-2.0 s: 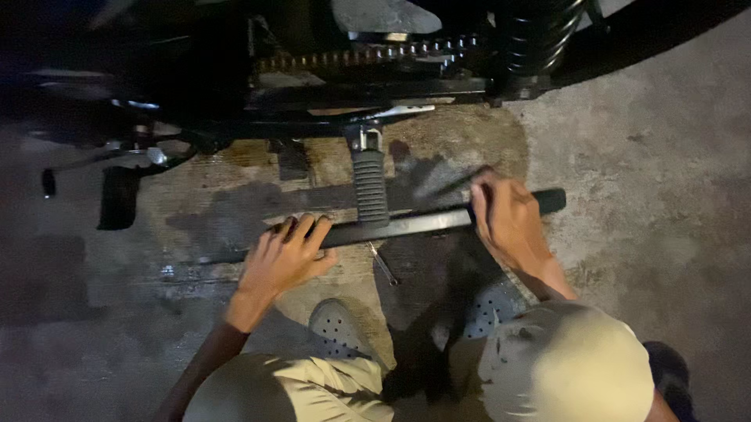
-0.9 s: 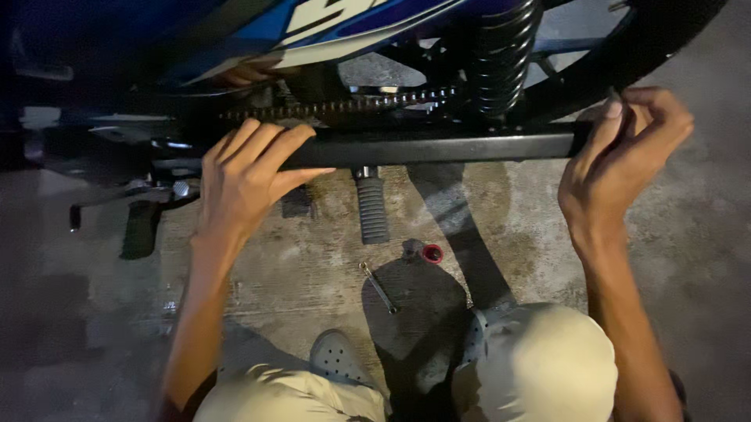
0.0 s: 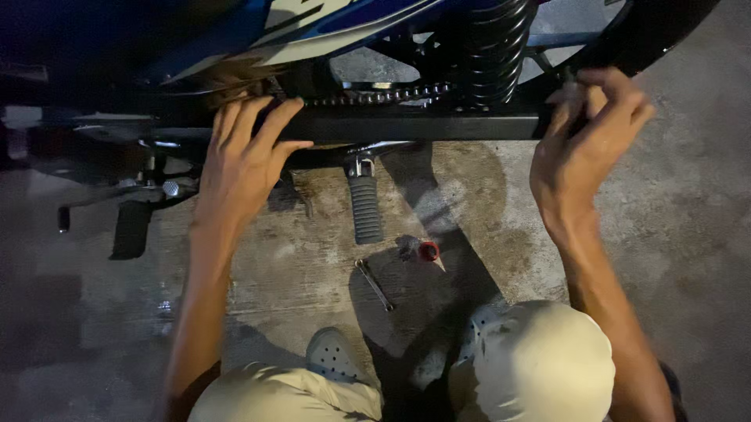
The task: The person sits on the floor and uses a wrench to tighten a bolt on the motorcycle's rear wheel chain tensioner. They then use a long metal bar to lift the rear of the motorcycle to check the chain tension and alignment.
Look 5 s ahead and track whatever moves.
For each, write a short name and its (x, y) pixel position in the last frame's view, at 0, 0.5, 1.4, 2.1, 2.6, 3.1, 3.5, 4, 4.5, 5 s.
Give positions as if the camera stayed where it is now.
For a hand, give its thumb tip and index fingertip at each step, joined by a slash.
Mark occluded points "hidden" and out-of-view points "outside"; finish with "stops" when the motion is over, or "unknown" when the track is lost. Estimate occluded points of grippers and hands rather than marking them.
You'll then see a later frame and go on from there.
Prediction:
long black chain guard: (381, 125) (375, 128) (447, 194) (442, 188) (434, 189) (379, 154) (358, 141) (359, 132) (365, 128) (372, 128)
small metal washer: (569, 77) (561, 80) (575, 156) (574, 145) (557, 142) (609, 121) hidden hidden hidden hidden
left hand: (306, 147)/(295, 102) (284, 145)/(274, 99) (421, 198)/(427, 166) (275, 155)/(270, 147) (310, 161)/(296, 145) (257, 165)/(247, 139) (211, 152)/(186, 135) (174, 144)/(151, 132) (162, 133)/(130, 128) (331, 168)/(313, 105)
right hand: (575, 94)/(583, 83) (564, 95)/(576, 91) (575, 168)/(590, 164) (579, 153)/(586, 142) (561, 152)/(569, 144) (598, 153)/(606, 141) (507, 84)/(518, 73) (440, 80)/(436, 82) (402, 105)/(399, 100) (388, 107)/(381, 93)

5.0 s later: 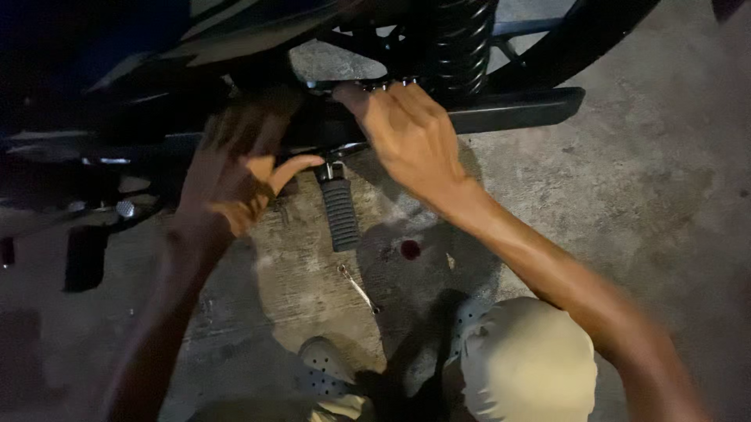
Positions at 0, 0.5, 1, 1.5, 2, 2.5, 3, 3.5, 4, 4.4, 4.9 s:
long black chain guard: (350, 127) (366, 118) (426, 196) (507, 173) (504, 68) (477, 53) (416, 65) (400, 71) (407, 67) (398, 78) (378, 88)
small metal washer: hidden (536, 66) (580, 153) (685, 187) (641, 87) (599, 3) outside (593, 9) outside outside outside
left hand: (310, 171)/(286, 107) (315, 146)/(308, 95) (449, 188)/(467, 159) (429, 184)/(414, 133) (369, 86)/(365, 66) (298, 63)/(315, 60) (242, 103)/(226, 87) (217, 113)/(212, 91) (213, 117)/(218, 111) (208, 132)/(202, 125) (177, 138)/(178, 140)
right hand: (364, 104)/(356, 90) (516, 83)/(532, 75) (579, 164)/(599, 159) (683, 195)/(691, 188) (642, 96)/(642, 92) (604, 9)/(611, 4) outside (598, 20)/(608, 13) (629, 8)/outside (619, 8)/outside outside

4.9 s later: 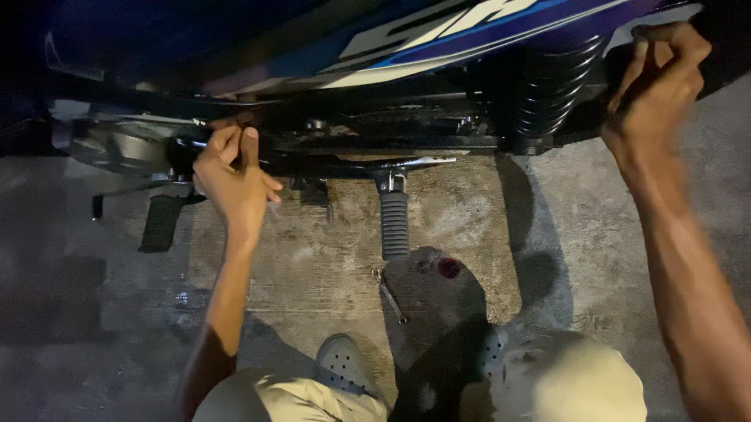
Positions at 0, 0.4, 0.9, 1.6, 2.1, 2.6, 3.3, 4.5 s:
long black chain guard: (446, 108) (441, 108) (433, 114) (421, 108) (438, 98) (444, 101) (444, 101) (437, 100)
small metal washer: (641, 33) hidden hidden hidden hidden (500, 165) (482, 143) (481, 130)
left hand: (254, 128)/(252, 129) (240, 128)/(241, 129) (235, 127)/(232, 121) (396, 145)/(404, 106) (419, 131)/(452, 73) (415, 126)/(455, 68) (420, 130)/(458, 72) (416, 114)/(407, 77)
right hand: (650, 45)/(660, 43) (635, 43)/(651, 38) (617, 56)/(656, 32) (566, 78)/(600, 41) (567, 69)/(602, 33) (502, 168)/(503, 157) (487, 150)/(483, 139) (485, 138)/(482, 128)

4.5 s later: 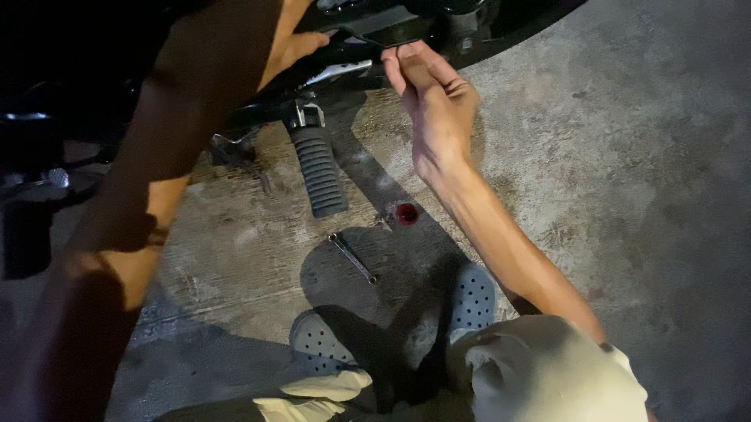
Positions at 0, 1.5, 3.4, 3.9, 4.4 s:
small metal washer: (401, 47) (399, 47) hidden hidden (415, 35)
left hand: (312, 39)/outside (330, 43)/outside unknown
right hand: (408, 57)/(402, 45) (408, 59)/(411, 39) (429, 51)/(425, 36) (430, 55)/(421, 40) (425, 48)/(419, 28)

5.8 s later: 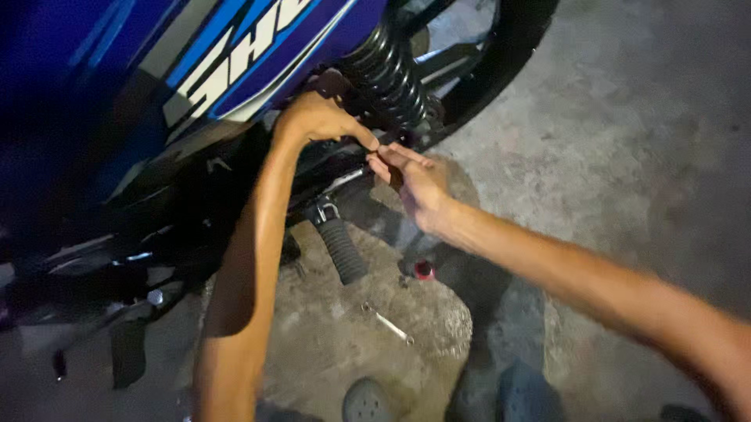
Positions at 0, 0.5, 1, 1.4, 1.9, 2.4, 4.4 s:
long black chain guard: (323, 147) (341, 147) (343, 142) (345, 145) (341, 144) (343, 146) hidden
left hand: (371, 153)/(351, 129) (376, 132)/(345, 91) (372, 130)/(346, 117) (376, 133)/(354, 110) (374, 137)/(335, 103) (372, 137)/(338, 89) (332, 147)/(316, 139)
right hand: (385, 160)/(380, 155) (389, 144)/(385, 135) (388, 144)/(383, 136) (387, 144)/(385, 136) (388, 144)/(385, 139) (385, 141)/(382, 139) (441, 197)/(439, 195)

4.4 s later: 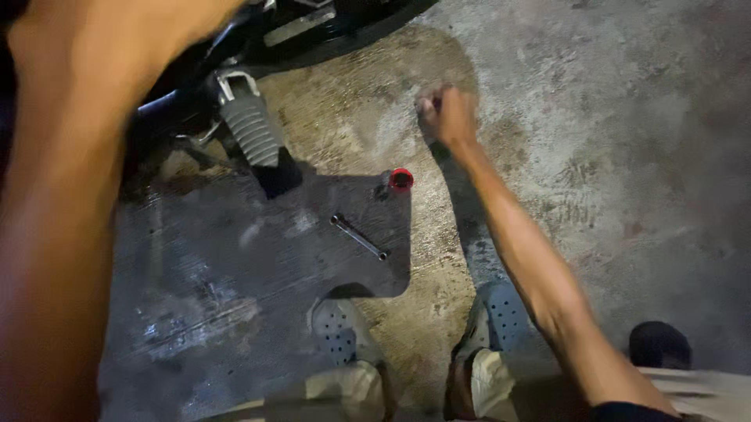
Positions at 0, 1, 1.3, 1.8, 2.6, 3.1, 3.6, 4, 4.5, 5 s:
small metal washer: hidden (419, 91) (422, 78) (426, 94) (383, 107) (380, 109) (351, 50) (336, 29) (328, 22) (334, 23)
small metal bolt: (378, 192) (378, 192) hidden hidden (375, 132) (368, 123) (343, 83) (300, 13) (323, 8) (331, 11)
right hand: (428, 103)/(427, 100) (426, 94)/(418, 87) (427, 86)/(427, 77) (430, 98)/(430, 87) (392, 110)/(387, 95) (389, 112)/(381, 94) (363, 61)/(362, 41) (347, 38)/(360, 32) (339, 30)/(356, 29) (344, 30)/(362, 28)

